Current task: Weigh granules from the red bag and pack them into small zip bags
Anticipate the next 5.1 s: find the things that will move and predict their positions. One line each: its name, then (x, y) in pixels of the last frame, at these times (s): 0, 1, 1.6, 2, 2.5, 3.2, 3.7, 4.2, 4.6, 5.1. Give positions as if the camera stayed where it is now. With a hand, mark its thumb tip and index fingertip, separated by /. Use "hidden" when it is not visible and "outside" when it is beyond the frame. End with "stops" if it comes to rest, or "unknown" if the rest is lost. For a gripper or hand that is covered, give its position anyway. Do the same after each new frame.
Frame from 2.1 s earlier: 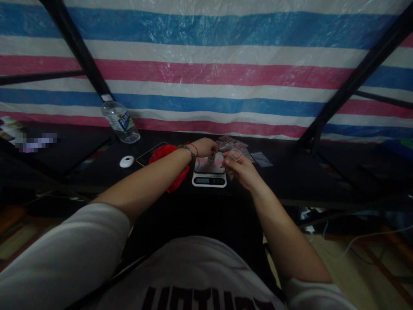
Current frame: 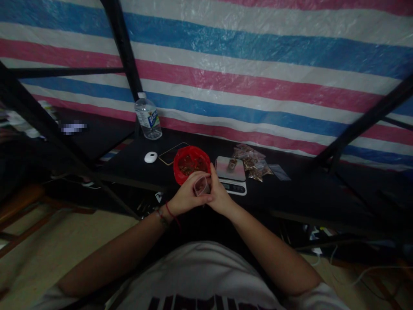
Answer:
small clear zip bag: (202, 186) (171, 178) stops
left hand: (212, 199)/(211, 176) (172, 163)/(174, 166) (175, 165)/(176, 167) (175, 165)/(176, 168) stops
right hand: (193, 196)/(211, 163) (187, 171)/(182, 173) (195, 170)/(189, 170) (228, 154)/(223, 152) (234, 160)/(230, 161) (234, 159)/(229, 158) stops

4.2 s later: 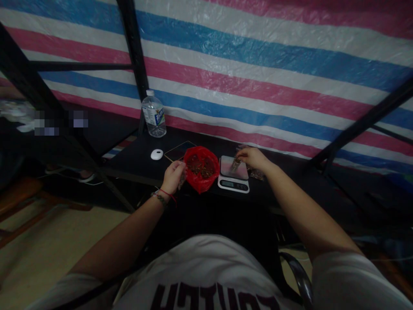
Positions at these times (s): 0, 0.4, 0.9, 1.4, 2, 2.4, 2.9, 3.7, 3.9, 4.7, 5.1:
small clear zip bag: (182, 177) (182, 177) (182, 176) (182, 176) (183, 177) (183, 177) (183, 177) (182, 177) (183, 177) (193, 174) (199, 172)
right hand: (239, 159)/(235, 158) (239, 160)/(235, 160) (238, 159)/(235, 157) (240, 155)/(237, 152) (201, 170)/(193, 169) (240, 156)/(237, 154) (238, 161)/(235, 160) (241, 158)/(237, 158) (239, 155)/(236, 155) (215, 158)/(208, 157) (231, 158)/(225, 157)

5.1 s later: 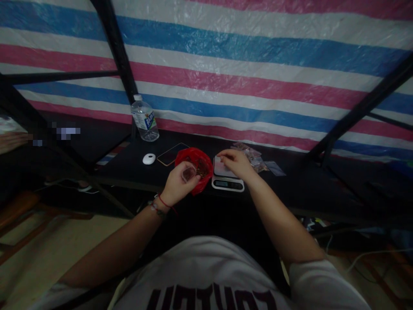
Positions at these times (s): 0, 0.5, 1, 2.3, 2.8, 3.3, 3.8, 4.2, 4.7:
small clear zip bag: (188, 174) (216, 174) (219, 185) (224, 176) (216, 182) (207, 173) (205, 171) (208, 177) (213, 181)
small clear measuring cup: (230, 163) (230, 163) (230, 163) (230, 163) (230, 163) (232, 162) (226, 165) (220, 174) (220, 179)
left hand: (199, 177)/(196, 172) (221, 179)/(219, 173) (219, 192)/(221, 182) (222, 186)/(218, 165) (224, 195)/(220, 173) (218, 178)/(213, 169) (216, 177)/(210, 167) (219, 185)/(214, 172) (222, 190)/(219, 176)
right hand: (221, 158)/(216, 157) (223, 174)/(217, 174) (217, 191)/(215, 190) (230, 184)/(221, 172) (218, 183)/(212, 183) (229, 164)/(232, 156) (222, 171)/(225, 161) (221, 181)/(219, 171) (222, 185)/(217, 176)

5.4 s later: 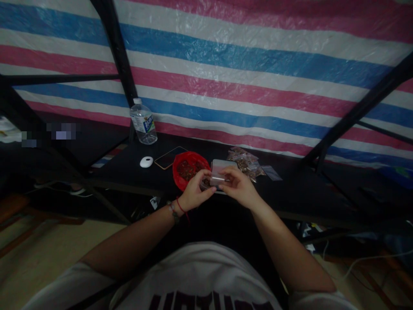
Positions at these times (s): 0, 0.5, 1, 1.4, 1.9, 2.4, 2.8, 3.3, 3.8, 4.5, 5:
small clear zip bag: (205, 184) (204, 185) (201, 195) (216, 194) (216, 189) (216, 186) (217, 185) (217, 185) (217, 187) (215, 193) (216, 196)
small clear measuring cup: (218, 180) (229, 171) stops
left hand: (215, 189)/(213, 177) (210, 190)/(213, 175) (204, 175)/(216, 179) (220, 200)/(224, 192) (221, 193)/(224, 183) (220, 192)/(219, 180) (215, 179)/(215, 178) (211, 176)/(208, 177) (212, 179)/(210, 179) (213, 182)/(213, 183) (214, 185)/(215, 186)
right hand: (219, 187)/(218, 174) (228, 174)/(226, 163) (216, 183)/(211, 177) (222, 191)/(221, 193) (223, 181)/(222, 184) (224, 179)/(224, 180) (223, 179)/(224, 183) (224, 178)/(225, 180) (223, 179)/(224, 181) (218, 183)/(218, 185) (217, 186)/(217, 188)

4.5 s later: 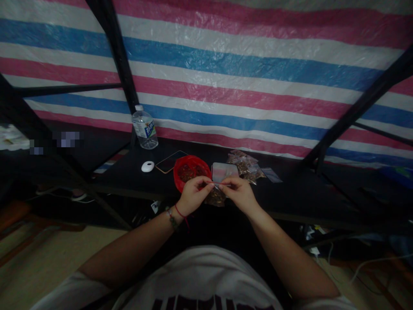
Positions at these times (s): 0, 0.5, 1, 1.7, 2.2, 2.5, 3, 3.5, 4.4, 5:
small clear zip bag: (216, 195) (217, 198) (218, 195) (221, 187) (253, 182) (265, 180) (265, 183) stops
small clear measuring cup: (228, 171) (228, 171) (228, 171) (228, 171) (228, 171) (228, 171) (228, 173) (207, 172) (201, 175) (197, 176)
red plastic bag of granules: (192, 174) (192, 174) (192, 174) (192, 174) (192, 174) (192, 174) (193, 179) (191, 180) (187, 182) (185, 180)
left hand: (213, 185)/(213, 186) (215, 188)/(215, 189) (214, 185)/(213, 187) (212, 182)/(212, 181) (196, 171)/(197, 168) (193, 178)/(195, 178) (187, 193)/(190, 196) (189, 186)/(193, 184) (188, 187)/(189, 186) (192, 181)/(196, 181)

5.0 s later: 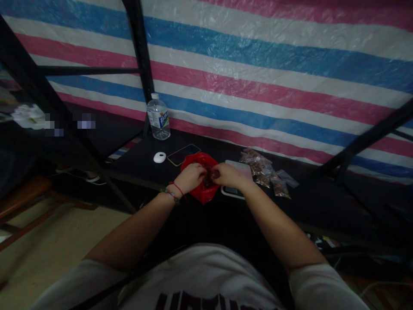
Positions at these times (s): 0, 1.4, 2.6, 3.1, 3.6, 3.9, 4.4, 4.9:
small clear measuring cup: (214, 174) (218, 153) (211, 167) (211, 168) (204, 168) (201, 168) (202, 168) (204, 164)
red plastic bag of granules: (202, 177) (203, 162) (202, 178) stops
left hand: (204, 176)/(208, 177) (197, 167)/(200, 163) (203, 175)/(202, 173) (199, 172)/(201, 171) (199, 175)/(196, 171) (197, 176)/(195, 174) (197, 173)/(198, 172) (195, 167)/(197, 166)
right hand: (215, 181)/(212, 179) (216, 154)/(215, 147) (210, 170)/(209, 165) (210, 173)/(209, 169) (210, 167)/(207, 165) (206, 169)/(203, 167) (203, 174)/(198, 170) (204, 170)/(200, 164)

